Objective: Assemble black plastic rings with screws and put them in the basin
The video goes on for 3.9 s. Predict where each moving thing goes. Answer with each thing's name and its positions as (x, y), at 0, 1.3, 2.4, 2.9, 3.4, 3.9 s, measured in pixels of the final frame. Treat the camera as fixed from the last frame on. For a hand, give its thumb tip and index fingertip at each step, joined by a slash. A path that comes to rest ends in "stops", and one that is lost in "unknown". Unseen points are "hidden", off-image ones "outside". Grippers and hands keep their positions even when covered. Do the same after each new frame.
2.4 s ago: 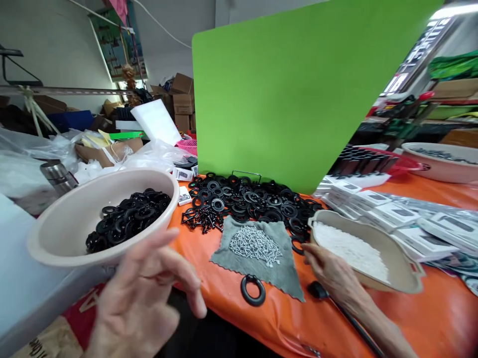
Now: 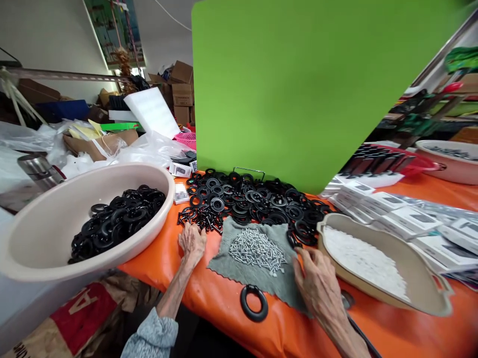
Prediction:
black plastic ring: (254, 302) (254, 302) (254, 302) (255, 300) (246, 302) (240, 295)
black plastic pin: hidden (224, 298) (239, 331) (262, 338) (283, 344) (265, 312)
left hand: (202, 230)/(202, 233) (224, 298)/(225, 299) (240, 322)/(248, 334) (263, 317)/(247, 283) (249, 317)/(252, 288) (270, 331)/(265, 313)
right hand: (291, 255)/(290, 250) (280, 286)/(280, 286) (253, 317)/(245, 305) unknown

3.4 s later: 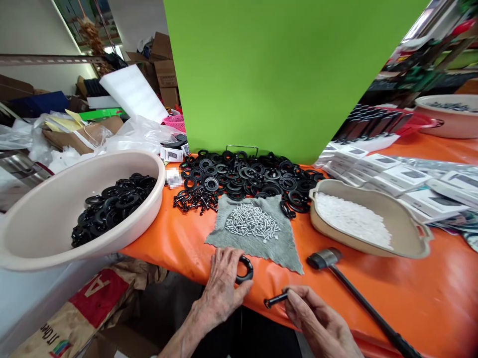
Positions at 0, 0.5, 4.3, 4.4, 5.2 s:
black plastic ring: (243, 268) (236, 263) (243, 271) (242, 270) (245, 283)
black plastic pin: (276, 298) (259, 274) hidden hidden hidden
left hand: (246, 281)/(248, 257) (264, 289)/(260, 275) (237, 269)/(242, 277) (236, 268)/(243, 276) (242, 283)/(243, 286)
right hand: (286, 293)/(282, 302) (268, 267)/(266, 278) unknown

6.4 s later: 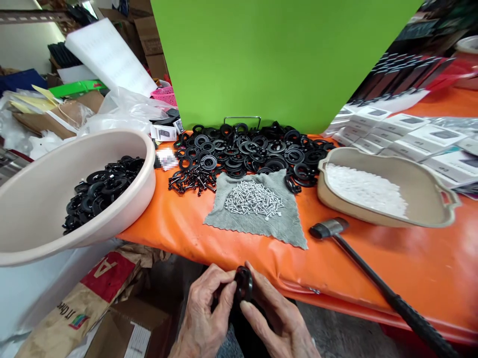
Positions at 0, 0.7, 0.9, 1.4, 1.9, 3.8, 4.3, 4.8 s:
black plastic ring: (243, 283) (228, 268) (232, 269) (230, 266) (227, 266) (231, 269) (233, 269) (233, 265)
left hand: (233, 285)/(241, 286) (226, 259)/(227, 265) (228, 257)/(229, 265) (226, 255)/(227, 266) (227, 253)/(225, 265) (228, 269)/(233, 270) (224, 291)/(240, 268) (228, 265)/(238, 261)
right hand: (243, 306)/(240, 268) (277, 219)/(274, 219) (275, 218)/(273, 221) (275, 216)/(269, 214) (279, 206)/(277, 205) unknown

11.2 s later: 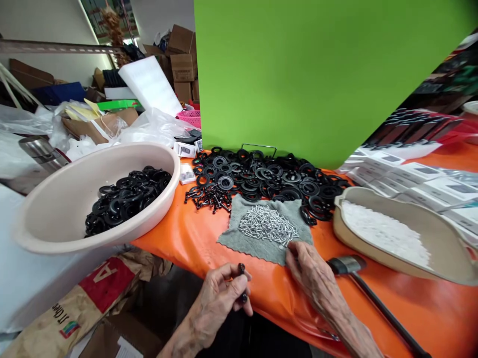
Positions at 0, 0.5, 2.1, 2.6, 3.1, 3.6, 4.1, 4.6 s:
black plastic ring: hidden hidden hidden (251, 259) (248, 273) (259, 276) (262, 277) (263, 279)
black plastic pin: (242, 282) (249, 282) hidden hidden (288, 287) (285, 280) (279, 273) (271, 272)
left hand: (252, 273)/(251, 284) (257, 286)/(255, 291) (230, 179)/(232, 178) (249, 259)/(248, 269) (244, 288)/(245, 255) (273, 295)/(266, 262) (271, 298)/(265, 269) (258, 270)/(267, 273)
right hand: (288, 252)/(287, 253) (275, 281)/(273, 284) (274, 211)/(272, 209) unknown

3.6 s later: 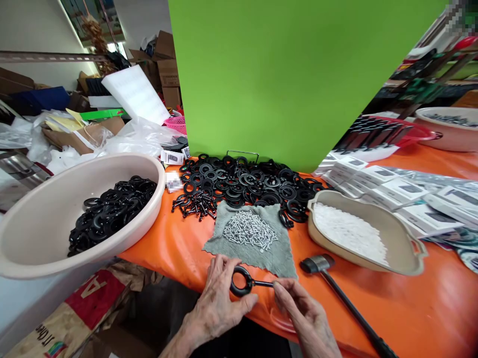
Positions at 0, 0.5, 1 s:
black plastic pin: (262, 283) (257, 277) (251, 275)
left hand: (253, 297)/(247, 266) (252, 300)/(247, 273) (240, 274)/(248, 276)
right hand: (276, 282)/(274, 290) (268, 275)/(266, 282) (256, 281)/(250, 280)

